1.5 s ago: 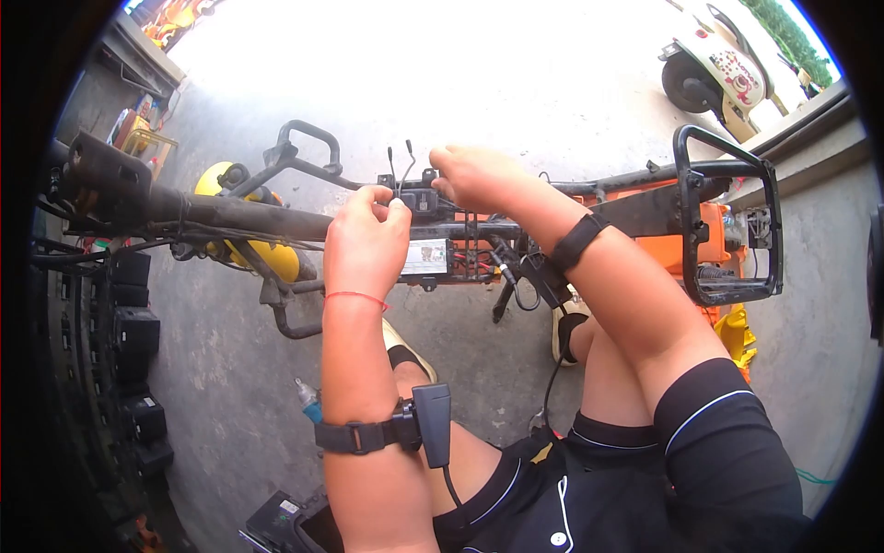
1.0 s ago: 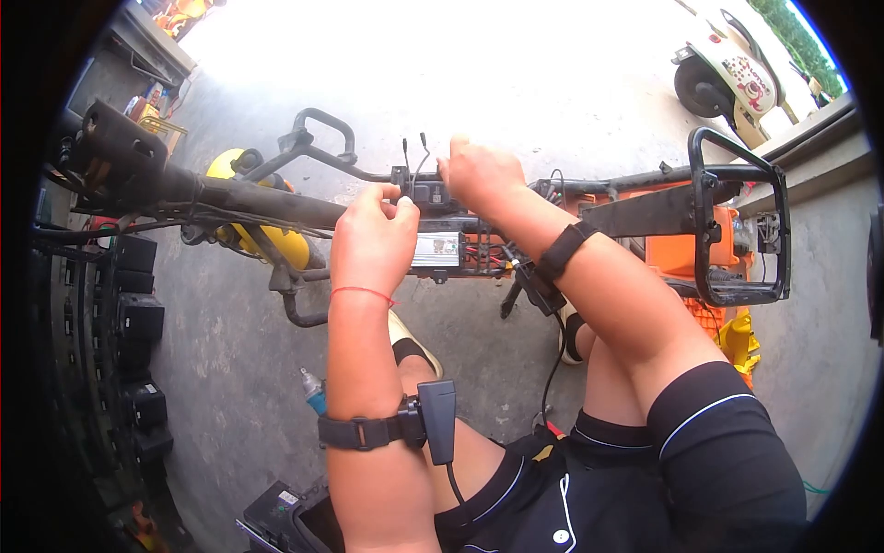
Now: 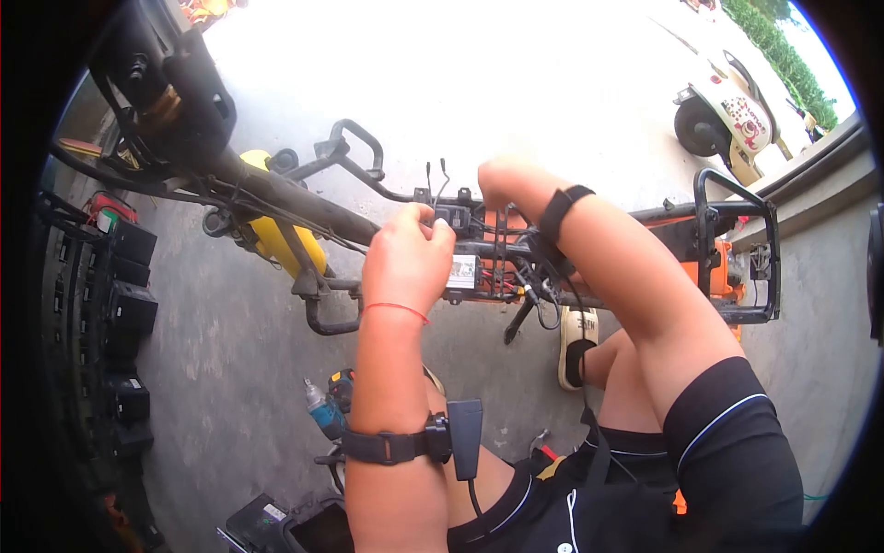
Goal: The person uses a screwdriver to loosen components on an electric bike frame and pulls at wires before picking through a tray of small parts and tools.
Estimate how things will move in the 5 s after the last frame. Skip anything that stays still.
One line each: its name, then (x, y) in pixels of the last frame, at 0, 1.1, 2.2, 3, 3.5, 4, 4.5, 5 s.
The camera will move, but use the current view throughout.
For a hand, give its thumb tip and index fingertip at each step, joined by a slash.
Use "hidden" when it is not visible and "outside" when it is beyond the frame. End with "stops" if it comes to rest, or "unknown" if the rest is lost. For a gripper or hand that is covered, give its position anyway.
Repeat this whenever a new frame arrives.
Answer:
left hand: (441, 225)/(426, 216) (448, 226)/(431, 218) (430, 241)/(415, 232) (435, 245)/(419, 232) (427, 251)/(412, 237) (424, 259)/(410, 244) stops
right hand: (495, 194)/(497, 193) (488, 201)/(491, 196) (499, 194)/(501, 194) (499, 195)/(501, 182) (477, 193)/(490, 183) (474, 196)/(486, 182) (460, 192)/(474, 178) (464, 195)/(476, 178)

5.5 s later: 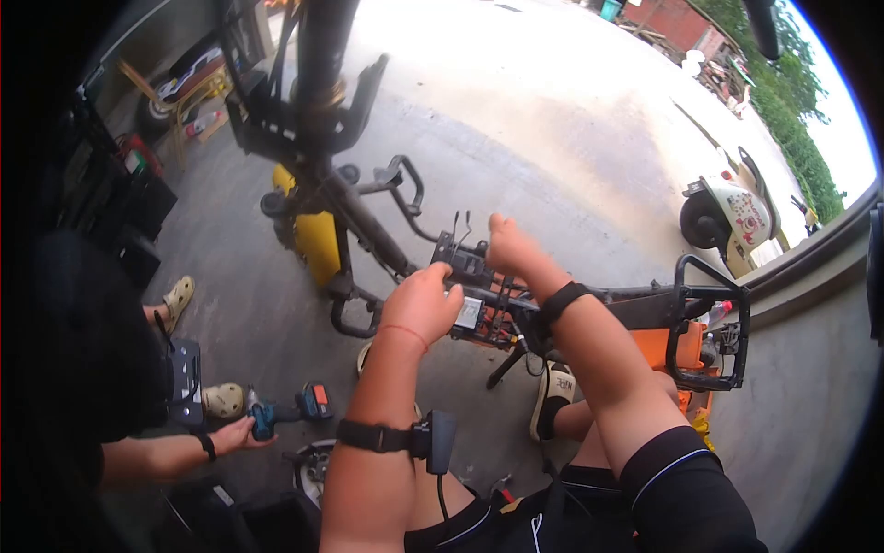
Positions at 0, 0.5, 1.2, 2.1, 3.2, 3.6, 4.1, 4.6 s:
red and black handled screwdriver: hidden (489, 262) hidden (504, 251) hidden hidden hidden (466, 248)
left hand: (455, 288)/(444, 272) (460, 289)/(451, 283) (477, 285)/(470, 283) (467, 291)/(459, 287) (446, 297)/(438, 284) (460, 298)/(450, 278) (448, 294)/(438, 274) (417, 281)/(409, 271)
right hand: (495, 242)/(500, 233) (488, 246)/(502, 236) (491, 240)/(501, 236) (506, 249)/(517, 243) (505, 247)/(509, 252) (497, 256)/(498, 252) (505, 257)/(506, 256) (482, 254)/(485, 255)

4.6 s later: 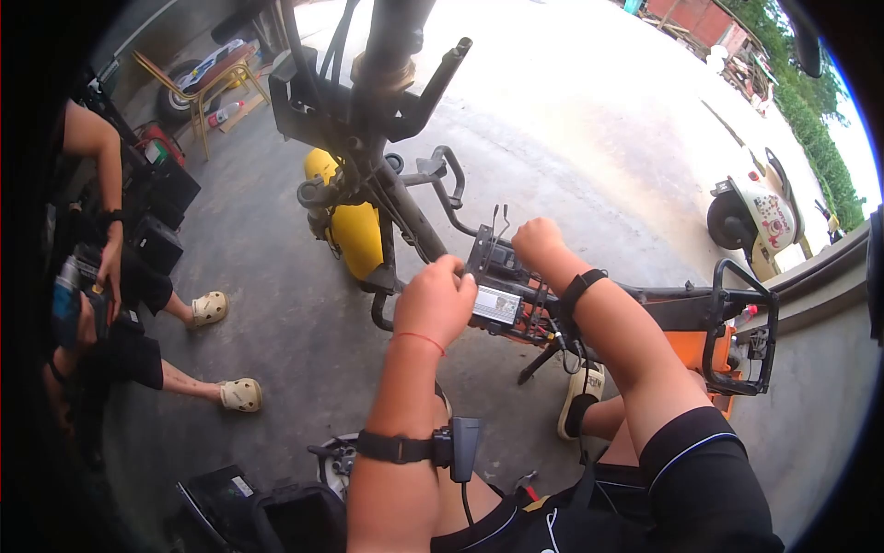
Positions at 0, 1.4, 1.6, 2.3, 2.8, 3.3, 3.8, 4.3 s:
red and black handled screwdriver: (508, 243) (525, 240) (532, 252) (565, 314) (539, 395) (555, 398) (619, 334) (619, 356)
left hand: (468, 278)/(457, 267) (465, 309)/(452, 285) (478, 310)/(464, 285) (488, 310)/(478, 297) (503, 326)/(499, 305) (564, 352)/(566, 324) (574, 352)/(569, 327) (314, 470)/(308, 462)
right hand: (525, 249)/(527, 251) (537, 251)/(542, 253) (547, 249)/(551, 251) (577, 328)/(586, 325) (555, 408)/(561, 395) (566, 404)/(569, 392) (606, 340)/(610, 315) (623, 356)/(618, 337)

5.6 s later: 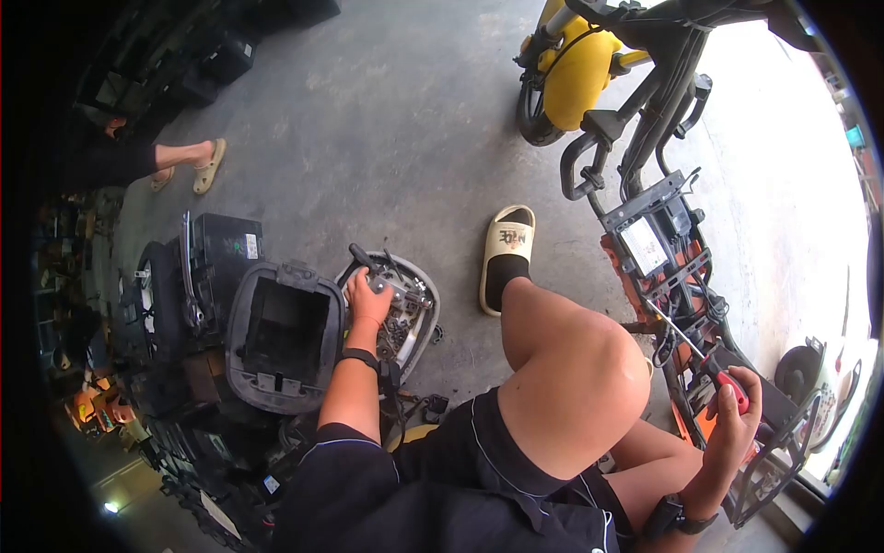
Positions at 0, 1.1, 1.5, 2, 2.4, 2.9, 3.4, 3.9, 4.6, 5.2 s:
red and black handled screwdriver: (716, 373) (690, 370) (684, 378) (680, 373) (675, 366) (665, 357) (643, 353) (660, 356) (667, 352) (691, 343)
metal T-handle tool: (370, 270) (439, 295) (426, 269) (426, 269) (437, 261) (447, 272) stops
left hand: (385, 288)/(366, 268) (434, 279)/(424, 272) (386, 274)/(392, 276) (425, 273)/(418, 271) (442, 273)/(435, 268) (381, 235)/(377, 236) (384, 226)/(387, 231) (377, 232)/(377, 229) (391, 219)/(384, 219) (377, 326)/(370, 327)
right hand: (728, 382)/(731, 371) (696, 384)/(705, 368) (689, 388)/(696, 373) (684, 386)/(691, 372) (679, 376)/(684, 364) (668, 364)/(672, 352) (645, 352)/(650, 345) (657, 355)/(666, 349) (665, 353)/(671, 345) (711, 363)/(710, 345)

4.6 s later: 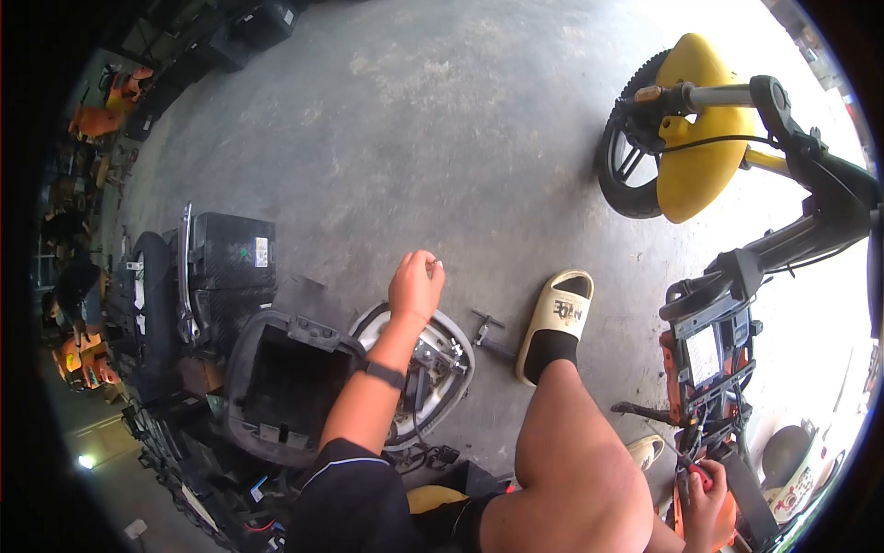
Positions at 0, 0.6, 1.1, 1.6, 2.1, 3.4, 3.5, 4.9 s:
red and black handled screwdriver: (695, 471) (723, 486) (721, 466) (726, 471) (679, 479) (691, 501) (693, 501) (709, 503)
left hand: (437, 270)/(428, 267) (401, 385)/(391, 381) (412, 419)/(415, 412) (400, 439)/(402, 430) (416, 443)/(422, 430) (407, 449)/(409, 417) (409, 443)/(408, 424) (399, 383)/(396, 374)
right hand: (693, 473)/(700, 464) (732, 506)/(736, 488) (739, 489)/(747, 469) (738, 482)/(744, 468) (696, 491)/(709, 476) (698, 509)/(717, 489) (709, 490)/(720, 478) (710, 500)/(717, 493)

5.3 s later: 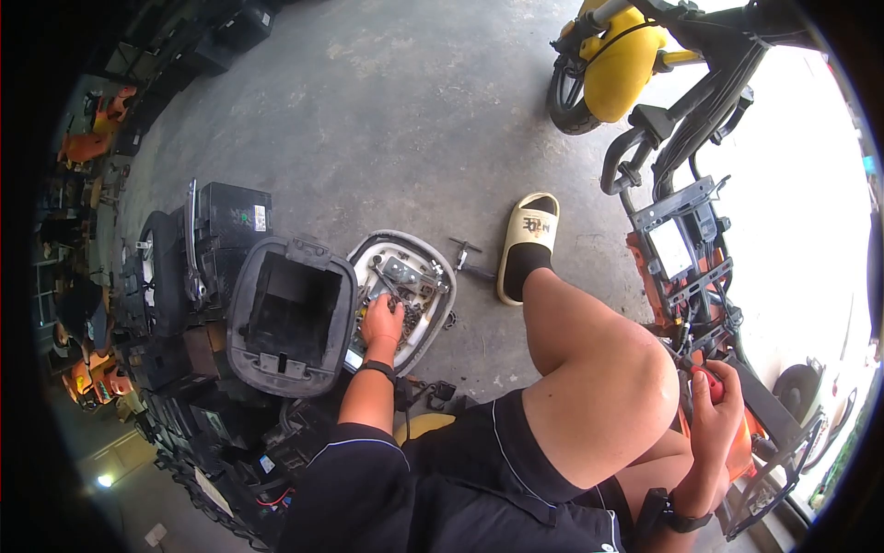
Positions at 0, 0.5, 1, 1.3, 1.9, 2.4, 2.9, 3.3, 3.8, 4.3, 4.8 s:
red and black handled screwdriver: (703, 377) (696, 380) (689, 382) (681, 363) (660, 350) (646, 353) (642, 352) (644, 342) (644, 346) (641, 353) (641, 357)
left hand: (398, 307)/(389, 302) (394, 289)/(387, 289) (401, 290)/(393, 295) (399, 294)/(390, 296) (383, 351)/(381, 344) (374, 362)/(377, 357) (367, 360)/(370, 356) (364, 361)/(364, 359) (363, 359)/(362, 358) (355, 369)/(358, 365) (355, 360)/(357, 361)
right hand: (702, 374)/(709, 367) (693, 376)/(701, 367) (686, 379)/(692, 366) (684, 378)/(692, 359) (678, 367)/(688, 343) (663, 365)/(669, 342) (649, 364)/(658, 339) (659, 345)/(660, 343) (656, 351)/(659, 347) (655, 359)/(660, 352) (652, 364)/(657, 351)

